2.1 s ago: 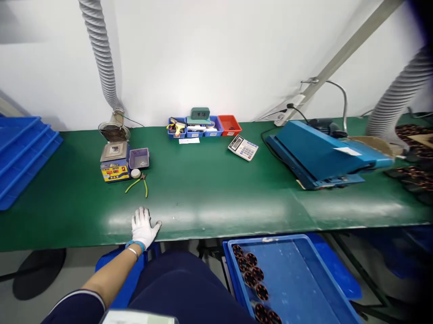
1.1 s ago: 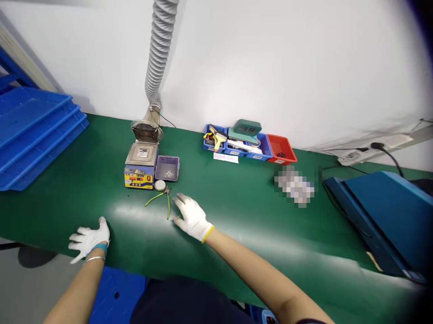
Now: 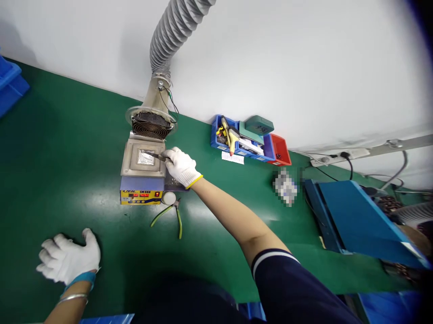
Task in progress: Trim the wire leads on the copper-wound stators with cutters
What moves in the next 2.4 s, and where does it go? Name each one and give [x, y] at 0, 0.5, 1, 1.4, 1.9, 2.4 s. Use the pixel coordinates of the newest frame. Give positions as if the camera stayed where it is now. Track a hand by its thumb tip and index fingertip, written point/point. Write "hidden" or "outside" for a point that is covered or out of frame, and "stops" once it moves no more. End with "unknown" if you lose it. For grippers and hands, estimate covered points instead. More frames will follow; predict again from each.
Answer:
thin metal scraper: [157, 156] [159, 155] [155, 153] [156, 161] [149, 151] hidden
right hand: [168, 161]/[162, 156] [171, 160]/[165, 154] [165, 156]/[158, 151] [167, 163]/[160, 158] [156, 146]/[155, 144] [142, 150]/[141, 149]

